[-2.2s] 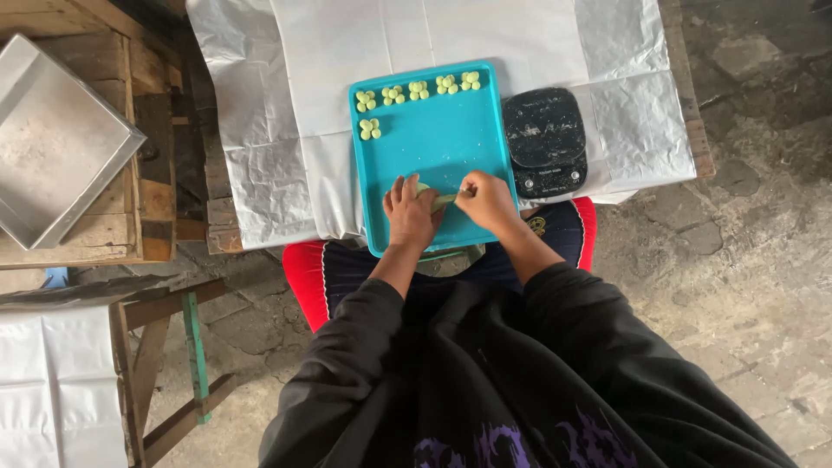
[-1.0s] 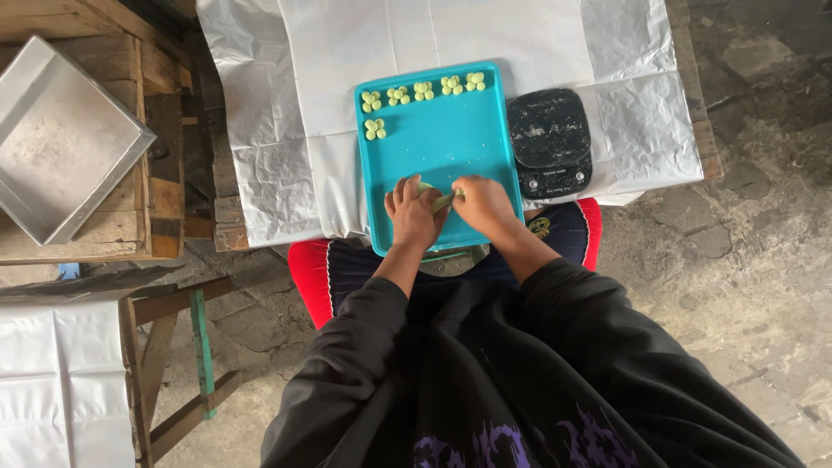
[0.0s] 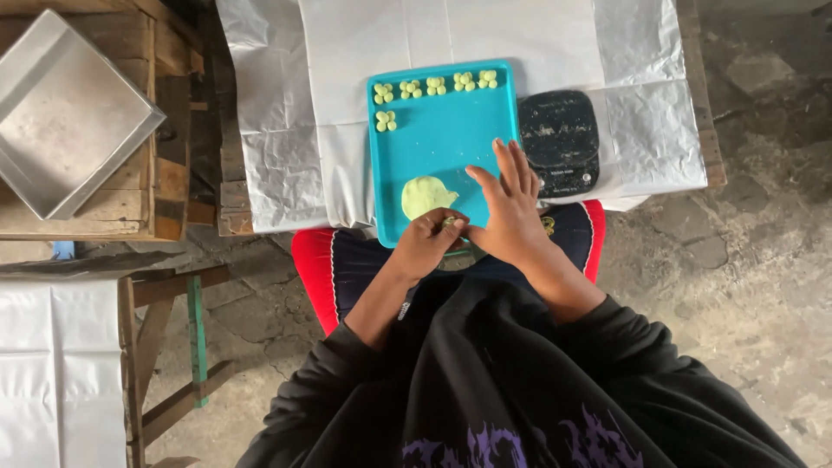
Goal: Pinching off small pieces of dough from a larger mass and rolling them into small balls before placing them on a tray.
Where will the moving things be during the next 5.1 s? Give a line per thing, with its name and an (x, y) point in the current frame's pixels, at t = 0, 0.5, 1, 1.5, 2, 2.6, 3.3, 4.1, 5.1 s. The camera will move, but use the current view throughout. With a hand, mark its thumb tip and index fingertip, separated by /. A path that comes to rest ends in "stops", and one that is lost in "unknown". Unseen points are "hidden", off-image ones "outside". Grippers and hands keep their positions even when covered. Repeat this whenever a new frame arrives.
small green dough ball: (450, 222) hidden hidden hidden hidden (418, 266) hidden hidden hidden
left hand: (461, 221)/(467, 219) (467, 224)/(474, 204) (439, 239)/(448, 219) (383, 242)/(440, 203) (347, 239)/(407, 192) (349, 221)/(436, 183) (348, 223)/(409, 179) (397, 223)/(443, 199) (381, 320)/(374, 241)
right hand: (457, 219)/(469, 171) (445, 206)/(435, 176) (459, 230)/(448, 199) (403, 315)/(392, 200) (388, 383)/(371, 280) (416, 284)/(420, 164) (393, 332)/(380, 229) (396, 299)/(394, 219) (393, 281)/(398, 202)

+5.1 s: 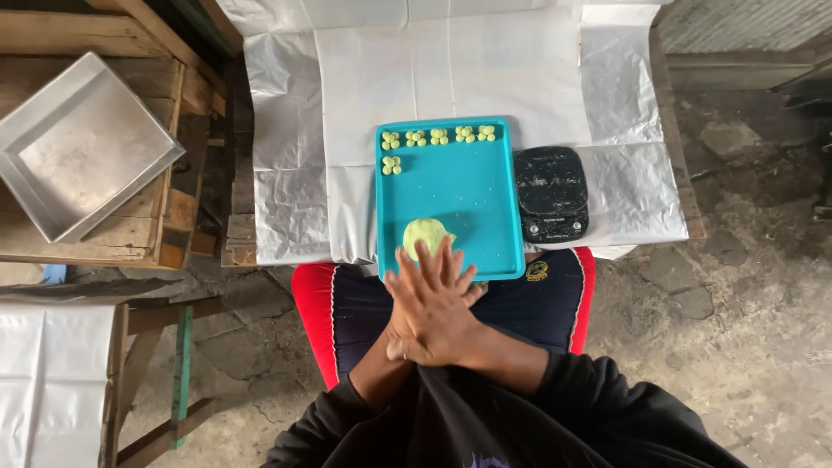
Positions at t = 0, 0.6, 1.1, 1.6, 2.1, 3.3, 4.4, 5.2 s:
small green dough ball: hidden (434, 276) (424, 260) (420, 156) stops
left hand: (389, 349)/(386, 272) (381, 235)/(455, 216) (378, 223)/(441, 211) (398, 252)/(423, 251) (391, 260)/(414, 262) (406, 254)/(419, 259) (452, 238)/(448, 228) (449, 237)/(446, 227)
right hand: (400, 312)/(409, 237) (470, 242)/(474, 224) (425, 270)/(427, 253) (425, 165)/(426, 154) (424, 163)/(424, 152) (453, 201)/(451, 195) (455, 238)/(459, 221) (452, 231)/(455, 228)

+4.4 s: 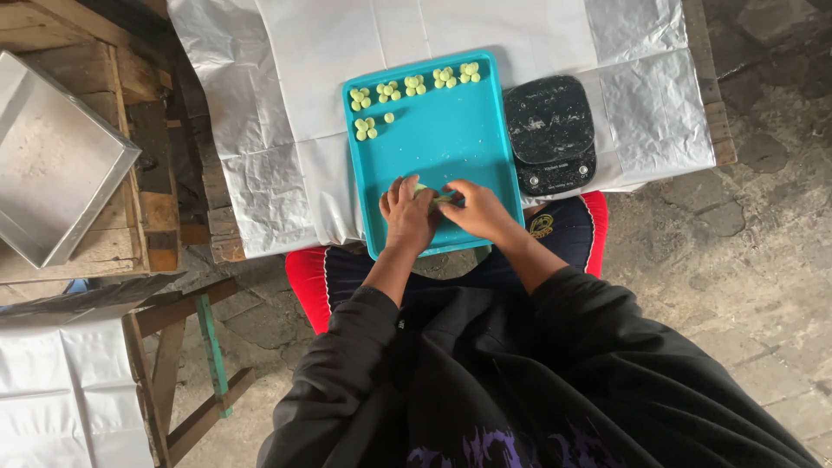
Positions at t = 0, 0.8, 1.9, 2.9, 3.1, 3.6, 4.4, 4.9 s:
left hand: (439, 208)/(433, 198) (436, 207)/(431, 196) (443, 211)/(434, 198) (446, 204)/(441, 202) (446, 201)/(444, 201) (442, 205)/(442, 195) (441, 210)/(436, 185) (395, 224)/(402, 215)
right hand: (440, 210)/(443, 190) (436, 202)/(441, 197) (463, 207)/(454, 197) (464, 210)/(456, 179) (456, 211)/(447, 189) (447, 211)/(449, 193) (528, 163)/(538, 135) (482, 261)/(445, 238)

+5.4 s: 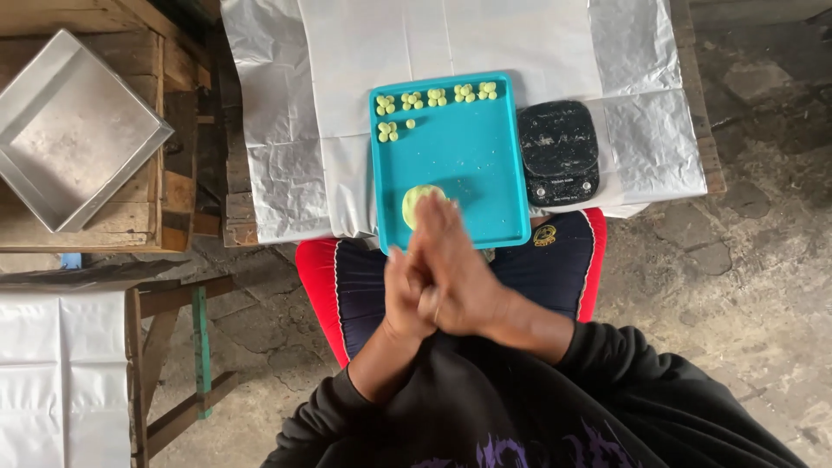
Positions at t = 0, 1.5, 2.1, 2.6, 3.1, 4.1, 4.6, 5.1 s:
small green dough ball: hidden hidden hidden hidden hidden hidden (435, 273) (418, 245)
left hand: (426, 242)/(457, 221) (408, 277)/(414, 227) (369, 231)/(435, 214) (384, 241)/(442, 218) (394, 225)/(458, 208) (389, 233)/(447, 212) (388, 222)/(464, 209) (371, 211)/(441, 193)
right hand: (420, 292)/(417, 216) (416, 366)/(401, 262) (404, 339)/(408, 247) (394, 305)/(390, 227) (406, 307)/(421, 225) (410, 307)/(418, 226) (447, 220)/(435, 177) (427, 258)/(424, 238)

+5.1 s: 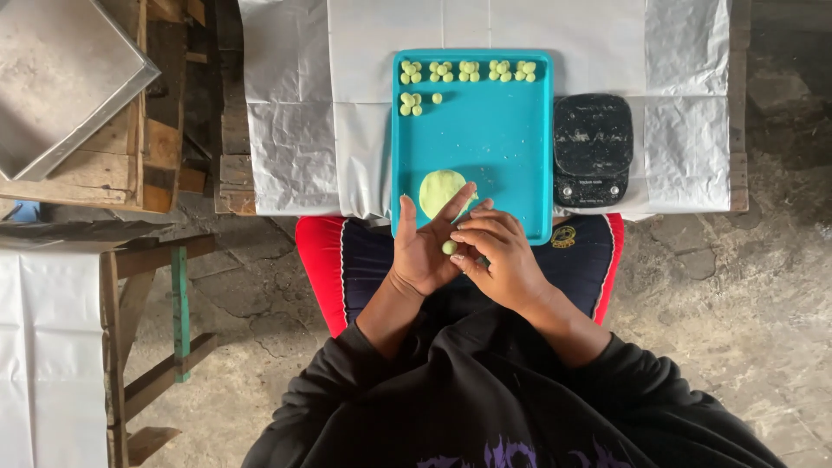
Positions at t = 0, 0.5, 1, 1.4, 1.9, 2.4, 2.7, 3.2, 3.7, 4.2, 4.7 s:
small green dough ball: (449, 247) (443, 128) (434, 104) stops
left hand: (395, 200)/(473, 186) (375, 206)/(428, 194) (389, 217)/(433, 211) (391, 216)/(434, 212) (398, 218)/(432, 213) (427, 223)/(435, 214) (455, 220)/(454, 161) (463, 202)/(463, 184) (462, 201)/(460, 188) (466, 201)/(465, 185) (470, 209)/(468, 184)
right hand: (450, 256)/(450, 234) (446, 141)/(449, 127) (437, 117)/(445, 107) (435, 121)/(444, 108) (440, 121)/(445, 108) (468, 130)/(464, 118) (469, 206)/(464, 181) (474, 199)/(467, 186) (465, 193)/(466, 188) (496, 206)/(497, 178) (471, 202)/(467, 183)

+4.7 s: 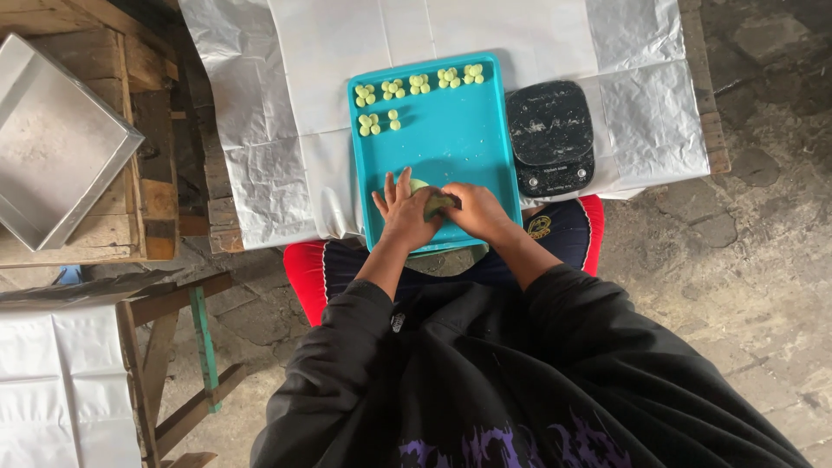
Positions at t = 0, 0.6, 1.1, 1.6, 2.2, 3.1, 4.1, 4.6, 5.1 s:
small green dough piece: hidden (479, 188) (481, 180) (403, 233) hidden hidden hidden hidden hidden
left hand: (443, 217)/(439, 193) (437, 209)/(434, 196) (447, 212)/(441, 181) (393, 232)/(402, 217) (386, 274)/(430, 224) (337, 287)/(378, 226) (372, 271)/(424, 223) (390, 263)/(434, 217) (374, 242)/(448, 220)
right hand: (443, 209)/(438, 192) (478, 192)/(473, 184) (484, 209)/(480, 177) (445, 242)/(441, 218) (377, 362)/(356, 246) (377, 397)/(380, 282) (406, 326)/(413, 241) (394, 394)/(379, 299) (392, 323)/(386, 236)

